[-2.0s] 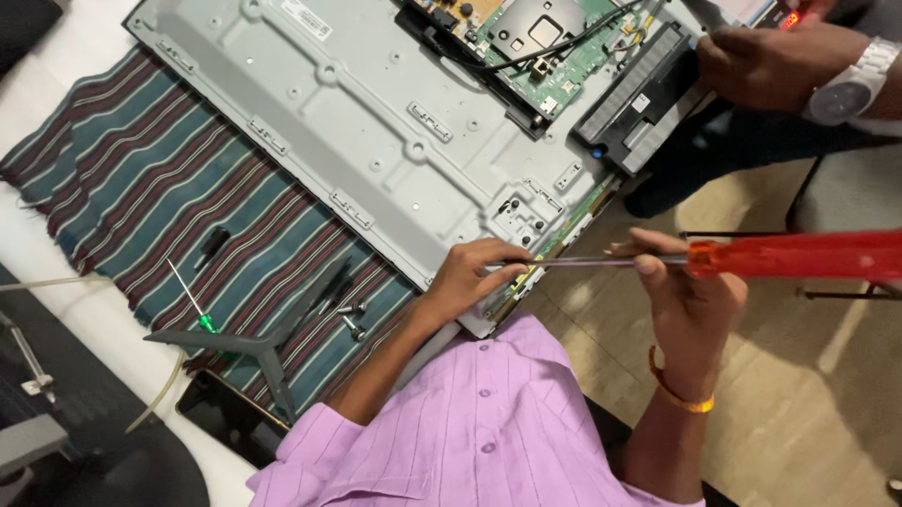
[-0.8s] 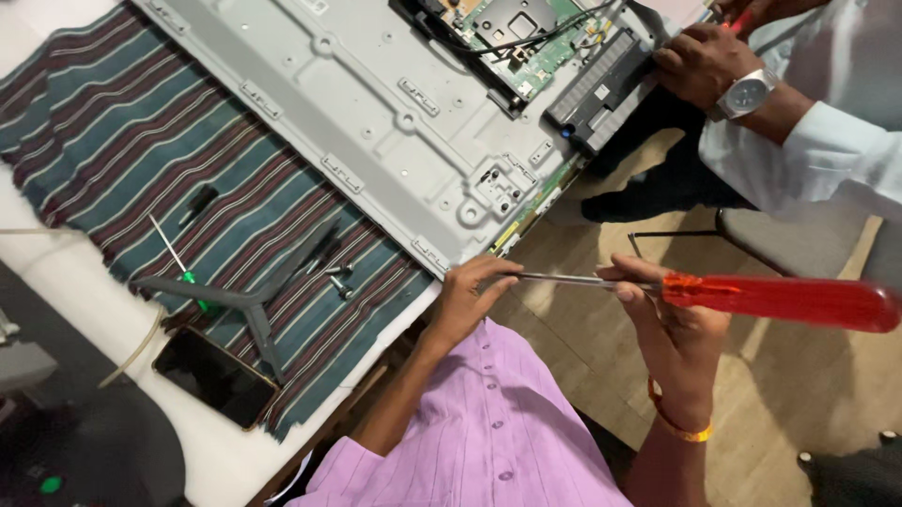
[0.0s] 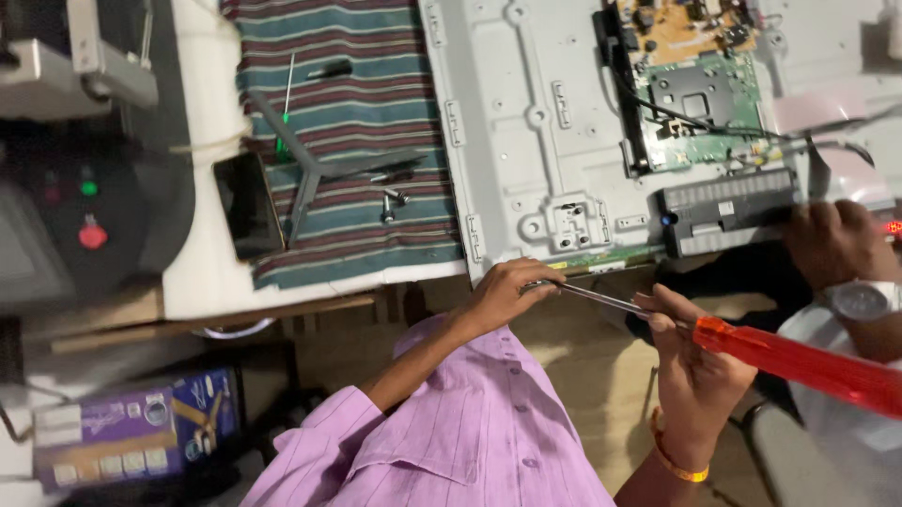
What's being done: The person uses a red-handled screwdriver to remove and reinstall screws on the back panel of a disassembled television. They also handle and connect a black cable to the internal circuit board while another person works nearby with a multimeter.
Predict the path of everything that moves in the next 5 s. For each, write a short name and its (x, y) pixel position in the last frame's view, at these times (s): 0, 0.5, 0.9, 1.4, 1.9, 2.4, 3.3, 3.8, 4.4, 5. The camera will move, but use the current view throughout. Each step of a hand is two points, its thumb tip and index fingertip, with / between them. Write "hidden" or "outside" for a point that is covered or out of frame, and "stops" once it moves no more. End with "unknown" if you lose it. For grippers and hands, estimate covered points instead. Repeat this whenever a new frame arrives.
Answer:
red-handled screwdriver: (733, 339) (651, 207) (651, 242) (679, 364) outside outside outside outside outside outside
metal bolt with black round head: (396, 196) (396, 196) (396, 196) (366, 270) (337, 339) (310, 406) (243, 454) (320, 377) (341, 379) (337, 330)
left hand: (551, 290)/(558, 277) (478, 228)/(478, 218) (510, 275)/(509, 265) (441, 283)/(426, 263) (376, 313)/(399, 309) (308, 383)/(347, 377) (268, 424)/(301, 413) (332, 355)/(361, 361) (347, 347)/(382, 358) (326, 301)/(364, 306)
right hand: (652, 311)/(666, 288) (587, 200)/(588, 182) (594, 234)/(596, 221) (614, 332)/(615, 319) (627, 504)/(651, 493) outside outside outside outside (449, 492)/(481, 492)

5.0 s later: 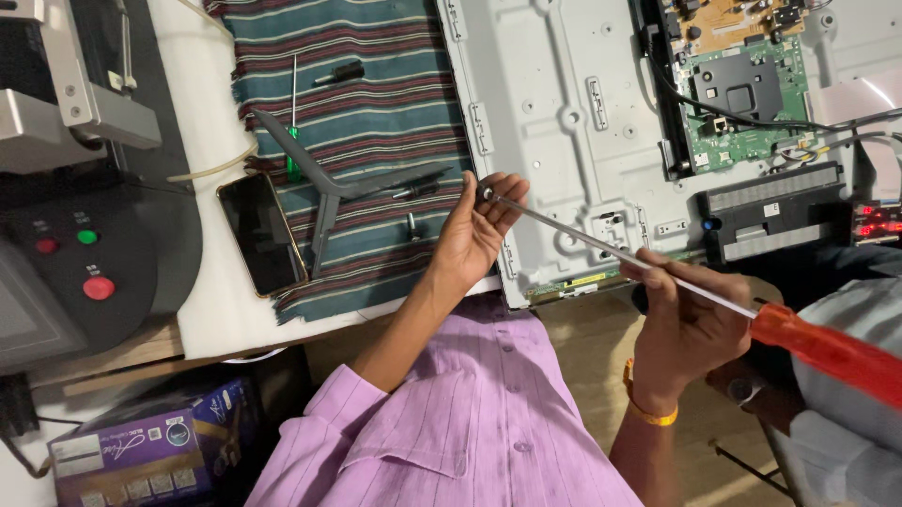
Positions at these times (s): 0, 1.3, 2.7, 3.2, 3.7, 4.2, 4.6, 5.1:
red-handled screwdriver: (751, 315) (625, 261) (541, 176) (541, 168) (563, 173) (577, 171) (588, 164) (586, 145)
metal bolt with black round head: (488, 193) (418, 180) (363, 132) (368, 125) (384, 122) (380, 132) stops
left hand: (465, 176)/(496, 181) (398, 163)/(426, 169) (346, 111)/(376, 122) (350, 102)/(377, 112) (367, 101)/(393, 110) (362, 107)/(391, 118) (366, 106)/(393, 120) (358, 107)/(386, 120)
right hand: (663, 257)/(682, 261) (535, 225)/(555, 199) (466, 153)/(492, 117) (466, 153)/(493, 103) (482, 142)/(501, 108) (495, 144)/(516, 108) (503, 138)/(512, 117) (494, 123)/(508, 88)

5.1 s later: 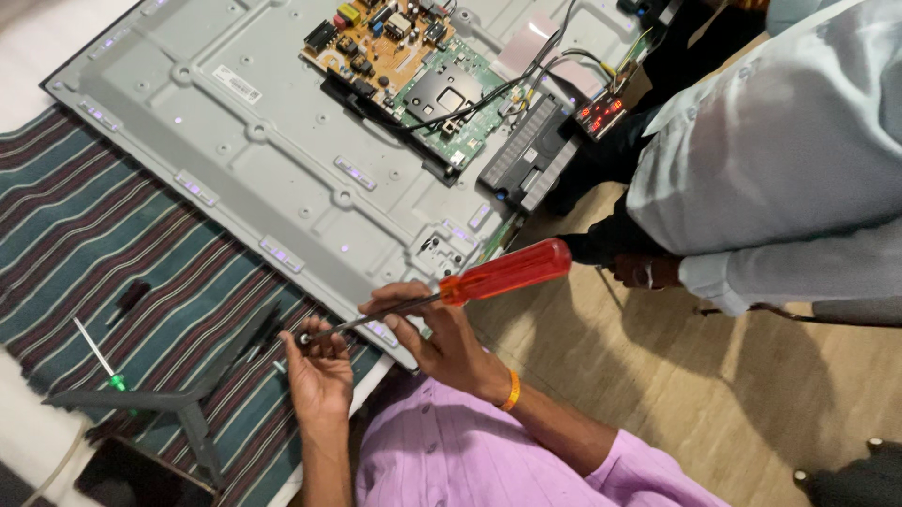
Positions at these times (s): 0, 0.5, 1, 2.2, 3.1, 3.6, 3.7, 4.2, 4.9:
red-handled screwdriver: (447, 292) (459, 291) (490, 279) (513, 266) (511, 239) (501, 244) (499, 243) (502, 257) (489, 237)
metal bolt with black round head: (304, 338) (315, 337) (331, 335) (349, 319) (356, 306) (344, 307) (343, 307) (341, 316) (336, 305)
left hand: (281, 335)/(306, 326) (292, 334)/(318, 325) (309, 336)/(333, 323) (326, 318)/(349, 305) (338, 307)/(357, 295) (322, 307)/(344, 293) (321, 308)/(343, 295) (317, 313)/(342, 302) (315, 303)/(345, 288)
right hand: (387, 322)/(379, 298) (397, 320)/(392, 300) (432, 314)/(429, 296) (459, 296)/(453, 284) (453, 264)/(446, 256) (439, 272)/(436, 253) (441, 276)/(434, 254) (434, 279)/(432, 266) (424, 266)/(421, 253)

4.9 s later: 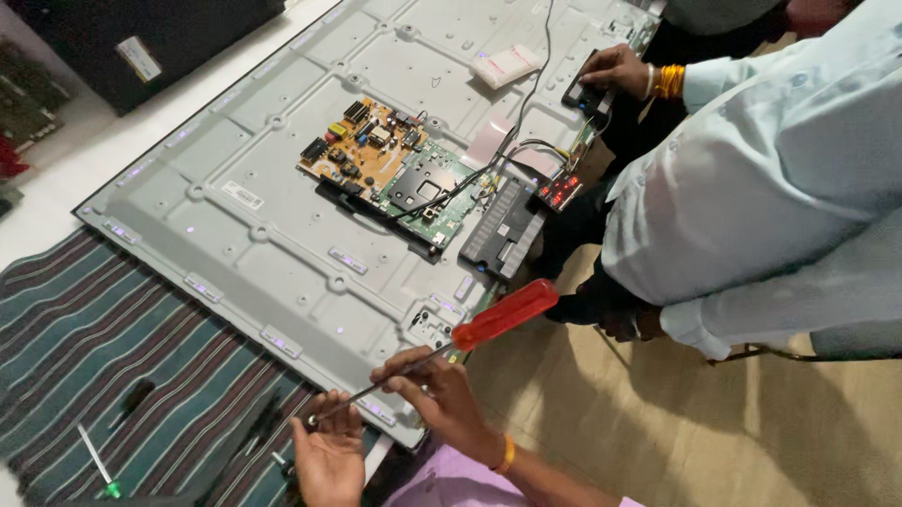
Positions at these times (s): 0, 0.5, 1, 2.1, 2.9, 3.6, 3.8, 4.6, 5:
red-handled screwdriver: (457, 341) (462, 336) (482, 328) (498, 347) (489, 341) (492, 333) (493, 331) (496, 320) (495, 317)
metal bolt with black round head: (311, 421) (316, 417) (325, 416) (334, 436) (330, 433) (329, 426) (331, 426) (332, 415) (332, 411)
left hand: (289, 421)/(320, 402) (295, 418)/(327, 399) (306, 416)/(333, 397) (300, 436)/(331, 415) (296, 433)/(327, 415) (296, 426)/(327, 408) (296, 429)/(327, 409) (301, 418)/(332, 400) (302, 416)/(333, 398)
right hand: (391, 381)/(388, 366) (393, 377)/(391, 360) (414, 373)/(406, 358) (428, 393)/(419, 381) (418, 386)/(415, 374) (421, 375)/(415, 366) (421, 374)/(415, 365) (425, 362)/(417, 356) (426, 360)/(419, 352)

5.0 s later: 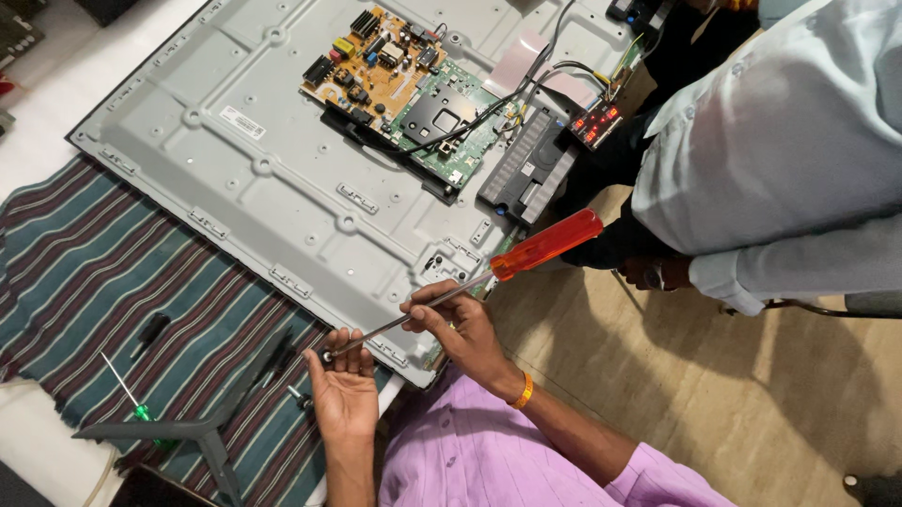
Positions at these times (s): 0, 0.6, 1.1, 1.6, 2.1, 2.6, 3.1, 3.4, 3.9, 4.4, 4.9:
red-handled screwdriver: (493, 270) (530, 250) (502, 214) (438, 228) (408, 274) (425, 284) (443, 267) (442, 243) (421, 231) (406, 212) (375, 200)
metal bolt with black round head: (327, 356) (294, 336) (256, 309) (216, 279) (172, 247) stops
left hand: (305, 353)/(334, 338) (284, 339)/(312, 315) (260, 299)/(246, 309) (251, 282)/(220, 284) (365, 355)/(359, 336) (352, 363)/(347, 354) (379, 346)/(376, 340) (403, 340)/(404, 334) (395, 332)/(399, 334) (392, 314)/(403, 314) (394, 302)/(406, 297)
right hand: (420, 310)/(415, 302) (447, 284)/(442, 274) (442, 276)/(438, 269) (404, 294)/(398, 285) (357, 327)/(350, 318) (367, 334)/(365, 326) (392, 318)/(387, 307) (405, 304)/(400, 292) (393, 298)/(388, 283) (395, 285)/(390, 271) (409, 283)/(396, 269)

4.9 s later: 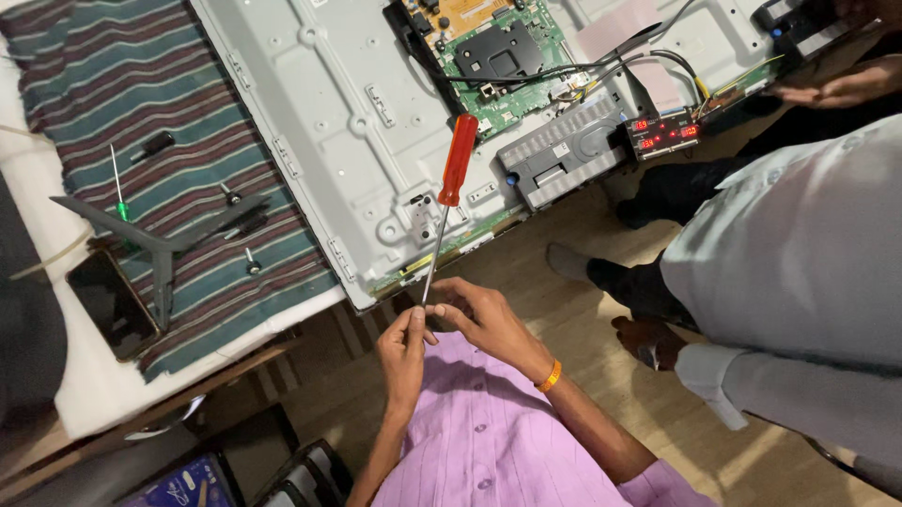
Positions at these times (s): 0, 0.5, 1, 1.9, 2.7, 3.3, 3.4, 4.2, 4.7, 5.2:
red-handled screwdriver: (447, 204) (352, 171) (333, 162) (319, 175) (317, 183) (328, 190) (331, 191) stops
left hand: (419, 311)/(434, 308) (375, 288)/(370, 271) (337, 263)/(327, 246) (323, 271)/(311, 264) (322, 281)/(310, 275) (331, 285)/(321, 281) (333, 285)/(323, 281) (339, 282)/(327, 281) (337, 286)/(324, 288) (343, 281)/(329, 284)
right hand: (440, 309)/(435, 286) (443, 297)/(442, 275) (464, 267)/(464, 247) (506, 62)/(496, 80) (500, 69)/(493, 84) (514, 75)/(505, 90) (516, 75)/(508, 90) (521, 72)/(512, 89) (517, 78)/(507, 94) (564, 85)/(538, 93)

